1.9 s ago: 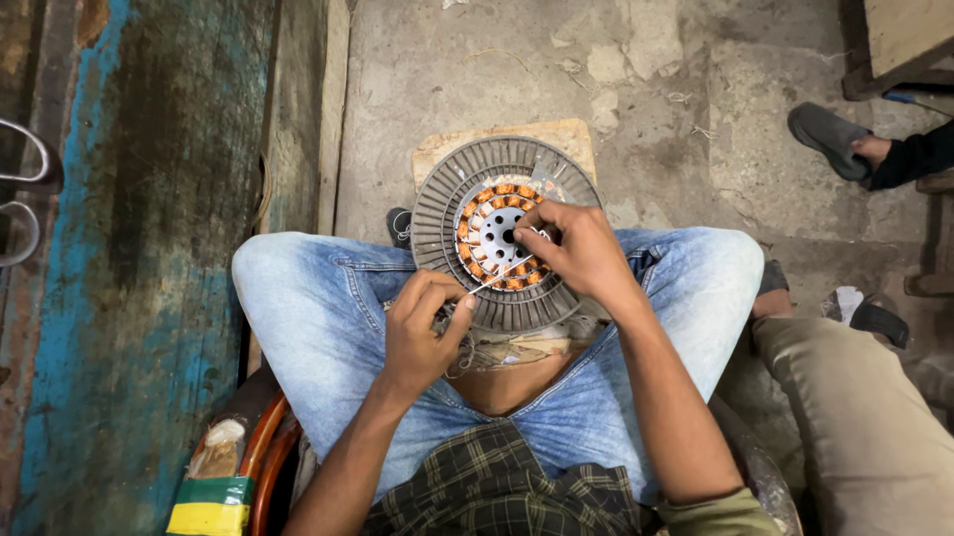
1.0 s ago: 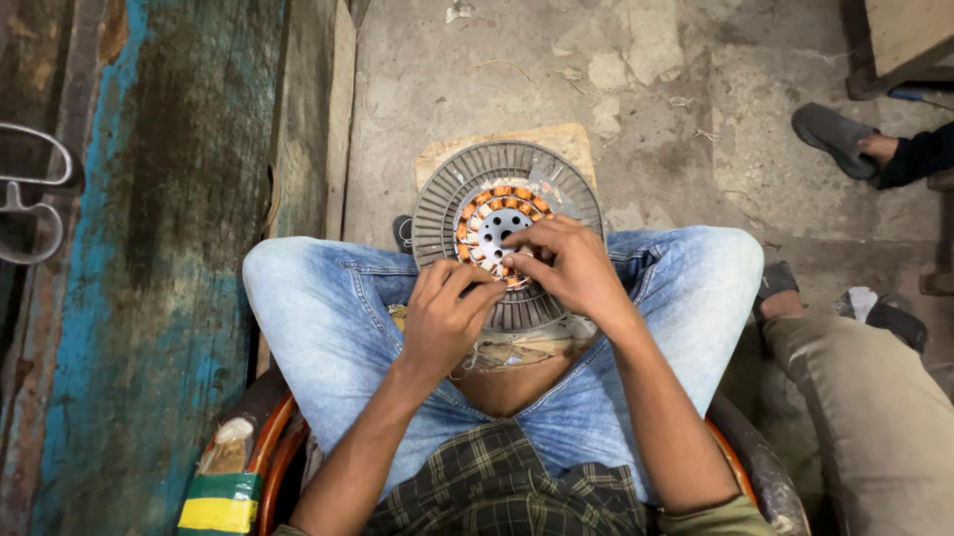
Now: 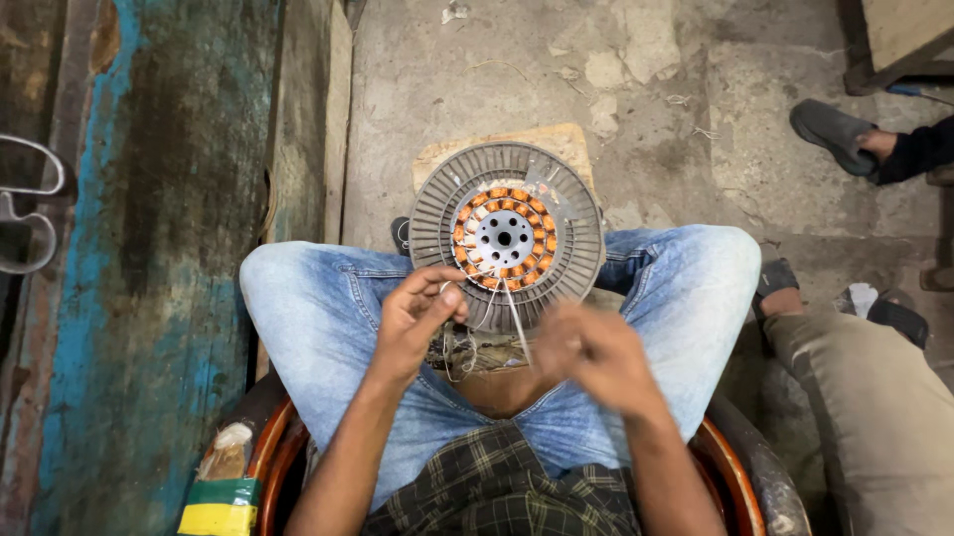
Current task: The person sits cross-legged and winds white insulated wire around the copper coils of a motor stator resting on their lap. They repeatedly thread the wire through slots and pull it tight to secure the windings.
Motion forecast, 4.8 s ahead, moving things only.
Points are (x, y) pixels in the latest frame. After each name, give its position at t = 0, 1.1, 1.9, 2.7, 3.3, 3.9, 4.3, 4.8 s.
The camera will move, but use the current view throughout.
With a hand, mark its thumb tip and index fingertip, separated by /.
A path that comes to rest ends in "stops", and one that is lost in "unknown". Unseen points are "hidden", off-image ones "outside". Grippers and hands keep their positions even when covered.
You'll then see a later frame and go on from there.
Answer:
white insulated wire: (514, 317) (508, 297) (508, 342) (530, 351) (546, 376) (547, 389) (564, 432) (568, 440)
left hand: (457, 295)/(464, 273) (477, 308)/(480, 287) (476, 306)/(481, 287) (480, 310)/(486, 288) (478, 307)/(484, 285) stops
right hand: (538, 350)/(536, 347) (513, 313)/(529, 297) (538, 391)/(523, 383) (541, 403)/(544, 381) (537, 394)/(537, 371) (531, 383)/(533, 362) (504, 335)/(511, 321) (506, 320)/(525, 308)

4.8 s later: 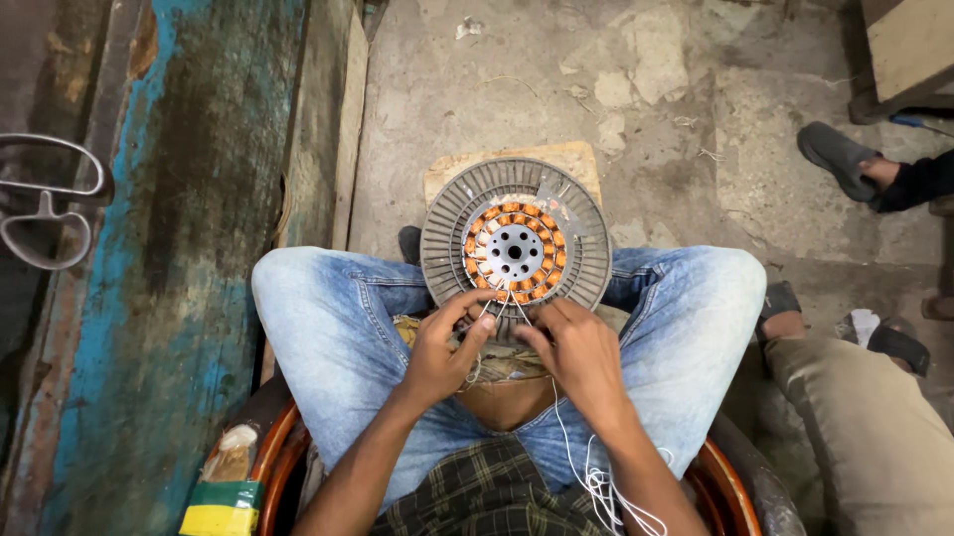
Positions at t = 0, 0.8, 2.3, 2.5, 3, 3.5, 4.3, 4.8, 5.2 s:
white insulated wire: (575, 454) (584, 457) (562, 424) (604, 483) (569, 432) (565, 419) (605, 479) (613, 480) (614, 483)
left hand: (489, 318)/(492, 291) (487, 319)/(491, 292) (484, 318)/(494, 297) (485, 319)/(493, 298) (478, 318)/(490, 309) (478, 318)/(490, 308) (494, 304)/(503, 294) (483, 293)/(491, 282) (506, 247)/(514, 230)
right hand: (515, 331)/(534, 320) (515, 365)/(515, 351) (530, 378)/(540, 359) (514, 328)/(525, 317) (545, 385)/(552, 360) (554, 427)/(554, 427) (558, 464)/(553, 443) (511, 313)/(525, 304) (506, 317)/(525, 311)

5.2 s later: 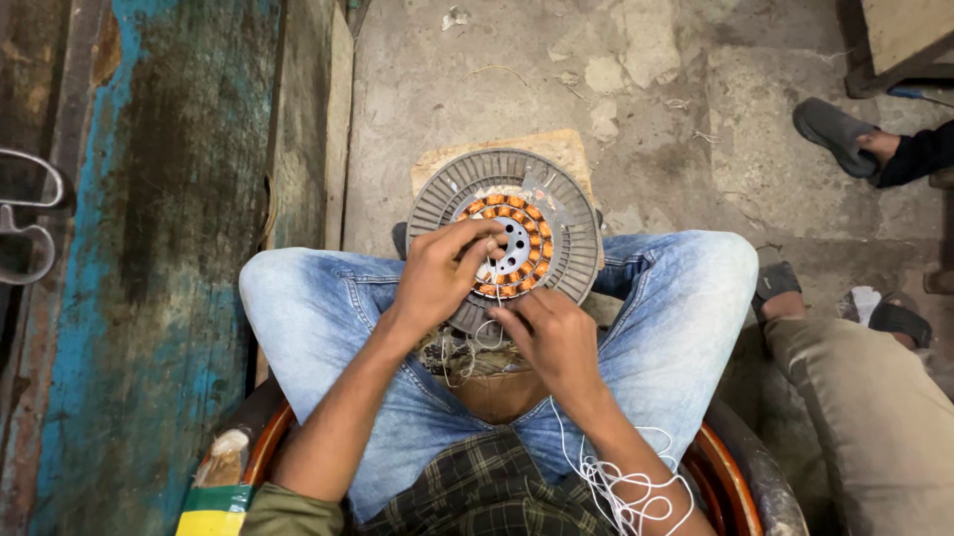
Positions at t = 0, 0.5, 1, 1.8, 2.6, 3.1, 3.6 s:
left hand: (490, 245)/(498, 227) (510, 240)/(520, 230) (497, 244)/(514, 228) (501, 251)/(510, 225) (481, 287)/(480, 272) (488, 306)/(491, 267) (486, 301)/(493, 271)
right hand: (494, 315)/(513, 308) (494, 327)/(497, 315) (499, 345)/(501, 332) (483, 343)/(490, 335) (466, 379)/(467, 370) (443, 408)/(446, 397) (432, 391)/(447, 399)

